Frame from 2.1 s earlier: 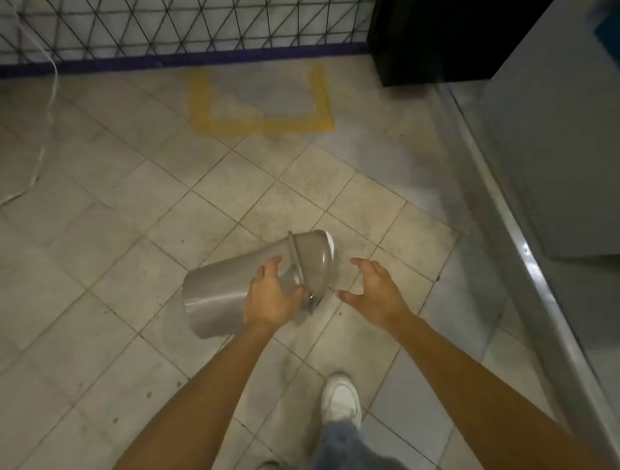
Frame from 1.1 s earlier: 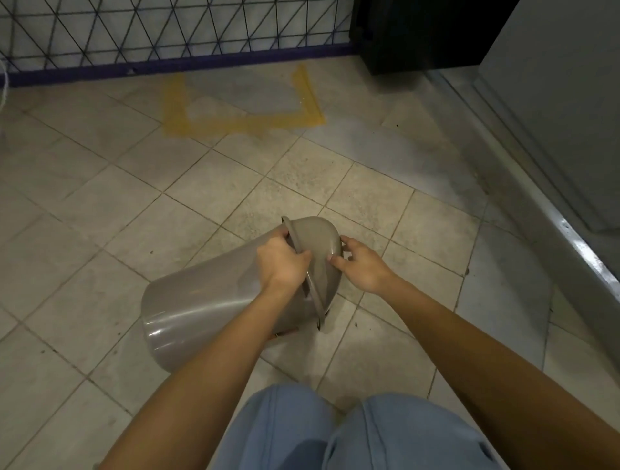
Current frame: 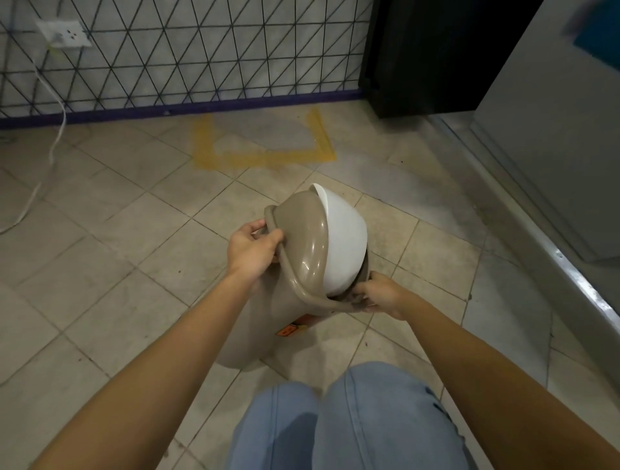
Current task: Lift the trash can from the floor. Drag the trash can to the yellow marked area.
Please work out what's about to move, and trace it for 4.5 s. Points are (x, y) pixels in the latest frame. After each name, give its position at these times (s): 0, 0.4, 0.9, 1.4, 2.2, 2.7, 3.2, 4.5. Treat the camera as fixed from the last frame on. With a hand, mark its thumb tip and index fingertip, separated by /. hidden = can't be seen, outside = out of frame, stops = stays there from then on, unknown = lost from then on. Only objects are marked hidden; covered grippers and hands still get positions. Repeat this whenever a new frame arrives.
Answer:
beige trash can with white swing lid: (288, 276) (290, 271) (300, 257) (290, 258) (288, 260) (291, 233) (295, 197) (281, 147)
left hand: (282, 232)/(266, 218) (263, 229)/(250, 218) (245, 245)/(245, 233) (229, 257)/(231, 243) (286, 306)/(230, 231) (286, 277)/(234, 207) (285, 234)/(239, 175) (275, 181)/(232, 133)
right hand: (351, 290)/(354, 284) (350, 283)/(352, 268) (347, 265)/(359, 235) (328, 280)/(346, 240) (315, 301)/(334, 208) (315, 270)/(336, 185) (311, 229)/(332, 155) (299, 176)/(312, 111)

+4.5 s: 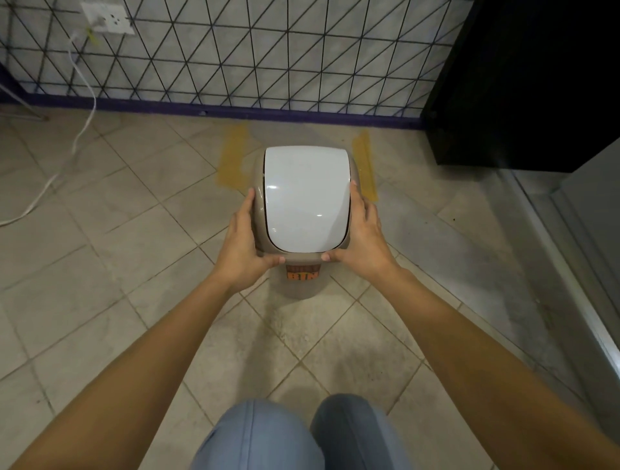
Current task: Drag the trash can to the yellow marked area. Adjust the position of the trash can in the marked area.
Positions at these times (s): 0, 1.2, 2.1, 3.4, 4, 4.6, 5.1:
beige trash can with white swing lid: (305, 218) (298, 155) (293, 122) (297, 93) (301, 82) (301, 66) (302, 61)
left hand: (289, 259)/(247, 189) (280, 183)/(249, 154) (274, 147)/(252, 123) (284, 121)/(286, 113) (288, 113)/(294, 105) (286, 96)/(295, 86) (287, 77)/(273, 50)
right hand: (321, 257)/(356, 177) (311, 183)/(342, 148) (304, 150)/(330, 122) (310, 121)/(313, 115) (317, 109)/(315, 104) (317, 94)/(315, 87) (314, 83)/(339, 55)

